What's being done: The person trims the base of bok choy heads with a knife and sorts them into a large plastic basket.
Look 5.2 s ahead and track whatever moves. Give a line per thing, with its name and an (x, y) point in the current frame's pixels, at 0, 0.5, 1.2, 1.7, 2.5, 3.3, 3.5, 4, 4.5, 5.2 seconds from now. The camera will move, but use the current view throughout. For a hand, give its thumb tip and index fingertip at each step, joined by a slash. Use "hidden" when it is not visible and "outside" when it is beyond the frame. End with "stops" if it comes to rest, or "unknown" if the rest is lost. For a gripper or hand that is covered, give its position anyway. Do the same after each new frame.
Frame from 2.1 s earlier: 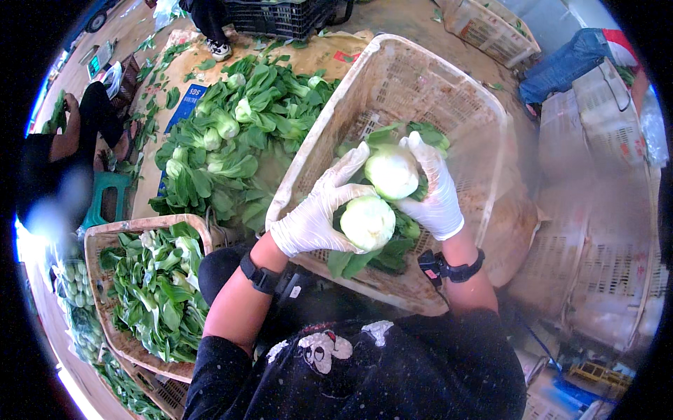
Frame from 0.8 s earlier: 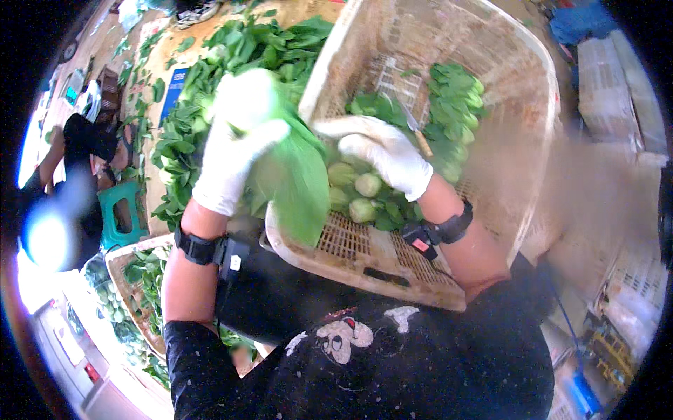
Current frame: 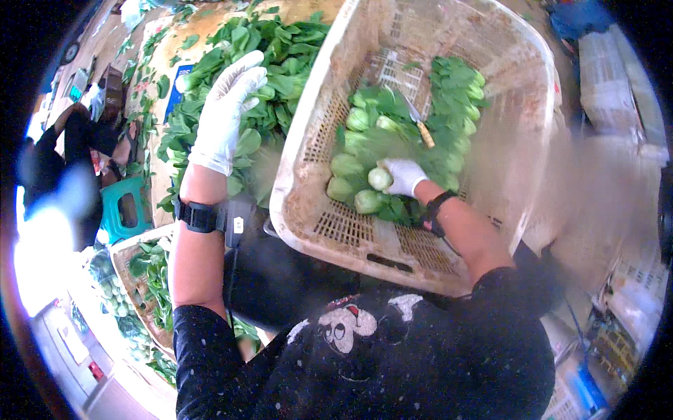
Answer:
bok choy head: (382, 178) (277, 70) hidden hidden hidden hidden hidden hidden hidden hidden
bok choy head: (371, 203) (371, 203) (369, 145) (198, 111) hidden hidden hidden hidden hidden hidden
pair of bok choy heads: hidden hidden hidden hidden hidden (400, 147) (385, 147) (161, 104) hidden hidden
bok choy head: hidden hidden hidden hidden hidden hidden hidden hidden (373, 177) (377, 155)
left hand: (253, 74)/(259, 59) (280, 80)/(264, 54) (370, 175)/(370, 101) (165, 107)/(173, 106) (363, 148)/(372, 115) (373, 208)/(387, 133) (374, 205)/(381, 122) (143, 99)/(164, 85) (155, 95)/(160, 88) (325, 135)/(305, 76)
right hand: (386, 191)/(381, 164) (386, 127)/(381, 108) (353, 163)/(374, 109) (369, 168)/(369, 155) (337, 155)/(342, 137) (389, 193)/(393, 140) (378, 199)/(390, 121) (357, 136)/(357, 139) (353, 187)/(356, 180) (380, 170)/(370, 132)

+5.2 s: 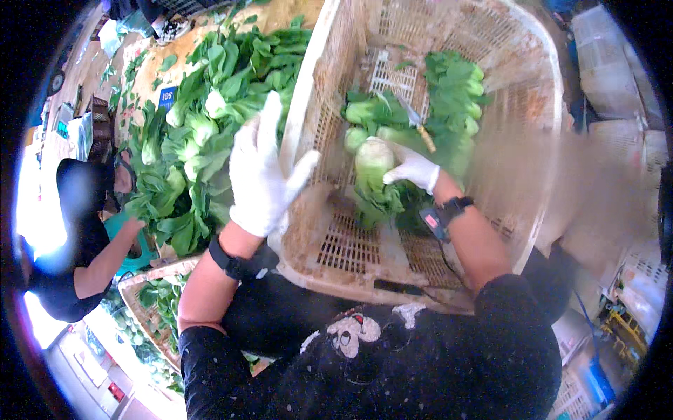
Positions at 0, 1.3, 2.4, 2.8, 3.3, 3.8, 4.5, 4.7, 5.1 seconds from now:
bok choy head: (375, 170) (338, 183) (226, 158) (166, 113) hidden hidden hidden hidden hidden
bok choy head: (356, 140) (356, 140) (356, 140) (355, 140) (382, 147) (181, 133) hidden hidden hidden
bok choy head: (363, 112) (363, 112) (363, 112) (363, 112) (355, 121) (349, 126) (339, 159) (191, 131) hidden
left hand: (316, 163)/(283, 101) (357, 207)/(324, 142) (184, 149)/(230, 119) (149, 143)/(162, 135) (358, 194)/(333, 119) (149, 135)/(166, 121) (325, 165)/(307, 109) (167, 117)/(186, 115) (138, 139)/(163, 119)
right hand: (380, 187)/(366, 145) (375, 169)/(359, 136) (387, 130)/(365, 161) (354, 145)/(360, 135) (373, 180)/(378, 126) (341, 122)/(353, 117) (403, 131)/(395, 100) (443, 149)/(446, 146) (441, 191)/(452, 179)

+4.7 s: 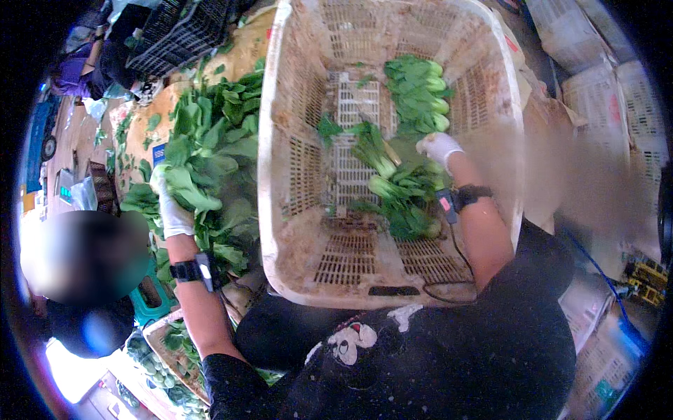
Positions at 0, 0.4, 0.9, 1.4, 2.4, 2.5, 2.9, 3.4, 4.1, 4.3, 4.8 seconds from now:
bok choy head: hidden (428, 184) (380, 210) (205, 168) hidden hidden hidden hidden hidden hidden hidden
bok choy head: (415, 222) (415, 222) (417, 217) (418, 212) (172, 201) (172, 200) hidden hidden hidden hidden hidden
bok choy head: (389, 189) (389, 189) (389, 189) (389, 189) (333, 192) (335, 188) (345, 181) (305, 180) (342, 215) (362, 233) (165, 194)
left hand: (163, 175)/(180, 170) (142, 198)/(160, 178) (369, 264)/(368, 210) (164, 200)/(180, 191) (147, 208)/(155, 196) (147, 204)/(157, 194) (336, 212)/(334, 164) (314, 211)/(295, 163) (351, 249)/(339, 205) (365, 272)/(362, 221) (152, 208)/(166, 196)
right hand: (419, 152)/(422, 148) (432, 192)/(440, 178) (379, 178)/(368, 210) (418, 231)/(423, 217) (346, 192)/(344, 181) (351, 190)/(352, 182) (343, 155)/(334, 188) (345, 159)/(346, 151) (342, 238)/(349, 209) (366, 259)/(377, 234) (155, 259)/(158, 244)

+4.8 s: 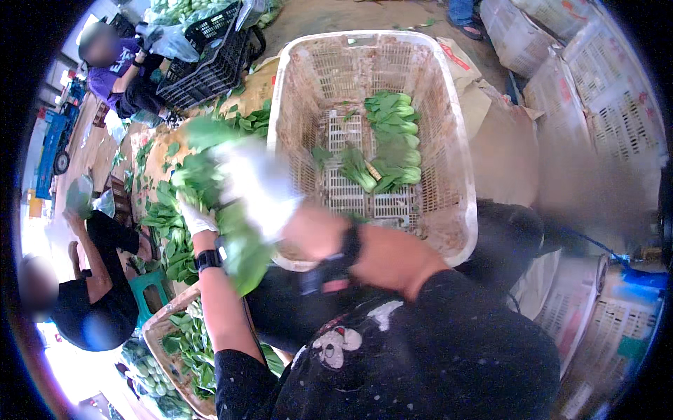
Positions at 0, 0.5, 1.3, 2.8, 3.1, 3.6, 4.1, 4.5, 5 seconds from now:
bok choy head: (357, 169) (357, 169) (345, 198) hidden hidden hidden hidden hidden hidden
pair of bok choy heads: (400, 169) (400, 169) (400, 169) (398, 175) (379, 165) (364, 144) (311, 141) (207, 167) hidden
left hand: (186, 184)/(195, 185) (334, 183)/(322, 161) (344, 203)/(343, 176) (367, 182)/(358, 155) (384, 188)/(375, 133) (368, 161)/(352, 129) (253, 144)/(269, 128) (177, 164)/(194, 161) (270, 96)/(256, 87)
right hand: (209, 164)/(207, 168) (333, 134)/(329, 140) (344, 187)/(345, 196) (396, 182)/(399, 192) (378, 145)/(377, 176) (397, 171)/(388, 136) (360, 99)/(347, 101) (410, 149)/(402, 134) (398, 139)/(402, 138)

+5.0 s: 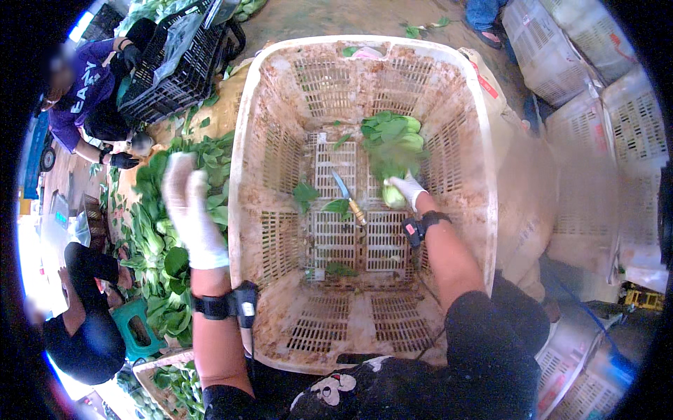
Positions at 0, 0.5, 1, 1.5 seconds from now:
pair of bok choy heads: (394, 184) (329, 195) (127, 202) hidden
left hand: (200, 174)/(182, 155) (338, 223)/(313, 163) (102, 233)/(121, 213) (138, 223)/(126, 214)
right hand: (382, 180)/(386, 174) (357, 169)/(313, 175) (117, 215)/(131, 247) (390, 172)/(369, 136)

